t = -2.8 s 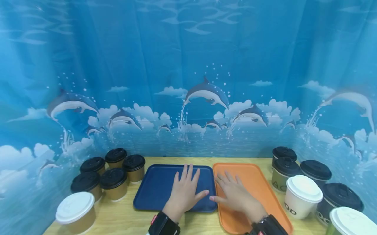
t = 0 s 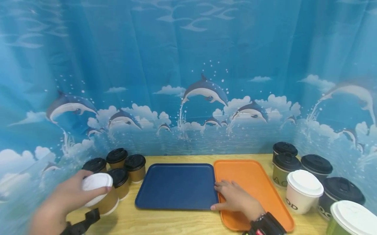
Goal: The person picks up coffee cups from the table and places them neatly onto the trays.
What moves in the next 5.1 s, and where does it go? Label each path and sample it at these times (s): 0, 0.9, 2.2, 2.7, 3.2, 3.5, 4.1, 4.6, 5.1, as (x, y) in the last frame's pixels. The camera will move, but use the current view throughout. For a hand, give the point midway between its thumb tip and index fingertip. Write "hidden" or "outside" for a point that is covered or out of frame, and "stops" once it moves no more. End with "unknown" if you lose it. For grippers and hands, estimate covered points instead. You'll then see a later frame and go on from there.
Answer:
brown paper cup with white lid: (101, 193) (201, 171) (206, 163) stops
left hand: (99, 181) (201, 165) (208, 156) (207, 156) (207, 156) (208, 155) (187, 162) (130, 169) (117, 180)

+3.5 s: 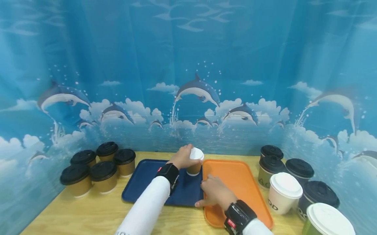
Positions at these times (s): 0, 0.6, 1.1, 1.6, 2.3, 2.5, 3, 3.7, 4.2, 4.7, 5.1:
brown paper cup with black lid: (104, 178) (104, 178) (104, 178) (107, 177) (108, 178) (109, 179) (116, 173) (172, 180) (190, 181) (194, 185) (194, 185)
left hand: (197, 154) (176, 158) (118, 163) (105, 173) (109, 173) (110, 173) (118, 168) (176, 175) (192, 177) (196, 180) (196, 180)

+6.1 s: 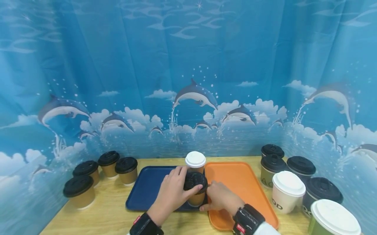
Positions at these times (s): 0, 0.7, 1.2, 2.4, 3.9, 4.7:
brown paper cup with black lid: (127, 171) (127, 171) (128, 170) (136, 166) (171, 162) (171, 165)
left hand: (194, 176) (127, 160) (124, 165) (133, 158) (170, 155) (170, 160)

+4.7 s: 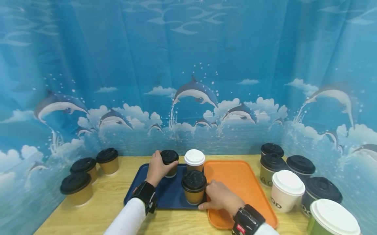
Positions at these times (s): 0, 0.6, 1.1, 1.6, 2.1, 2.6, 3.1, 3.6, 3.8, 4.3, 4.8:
brown paper cup with black lid: (78, 189) (78, 189) (78, 189) (79, 189) (79, 189) (79, 189) (80, 185) (97, 175) (113, 175) (147, 181) (158, 185)
left hand: (169, 157) (167, 156) (139, 151) (86, 164) (72, 178) (74, 184) (76, 178) (95, 167) (111, 166) (148, 172) (159, 176)

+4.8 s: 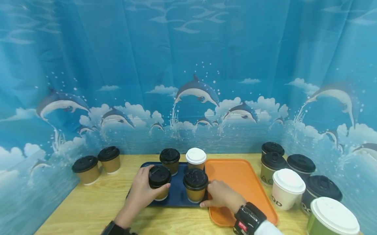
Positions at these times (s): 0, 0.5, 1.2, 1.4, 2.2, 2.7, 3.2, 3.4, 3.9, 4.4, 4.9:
brown paper cup with black lid: (160, 183) (166, 184) stops
left hand: (161, 174) (167, 175) (169, 176) (168, 176) (168, 177) (168, 175) (162, 171) (153, 165) (127, 161) (113, 154) (110, 156)

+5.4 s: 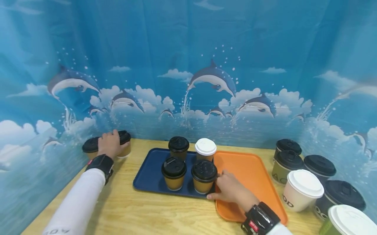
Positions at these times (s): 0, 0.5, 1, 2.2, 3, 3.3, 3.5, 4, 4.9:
brown paper cup with black lid: (123, 144) (125, 145) (128, 144) (153, 145) (155, 149) stops
left hand: (120, 139) (123, 140) (127, 139) (152, 140) (155, 143) (155, 144) (154, 143) (142, 141) (91, 144)

